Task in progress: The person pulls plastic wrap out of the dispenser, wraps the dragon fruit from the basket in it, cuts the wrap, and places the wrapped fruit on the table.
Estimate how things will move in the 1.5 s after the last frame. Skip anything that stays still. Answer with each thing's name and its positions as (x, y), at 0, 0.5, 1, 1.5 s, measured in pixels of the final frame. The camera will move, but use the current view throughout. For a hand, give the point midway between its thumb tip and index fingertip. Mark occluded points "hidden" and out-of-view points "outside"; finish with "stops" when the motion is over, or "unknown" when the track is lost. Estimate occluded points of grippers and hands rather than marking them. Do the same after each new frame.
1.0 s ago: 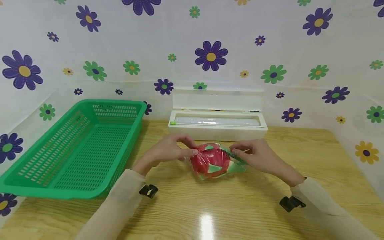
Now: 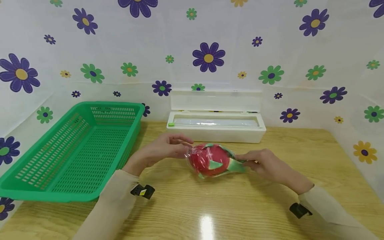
right hand: (231, 159) (232, 155) (236, 152) (235, 153)

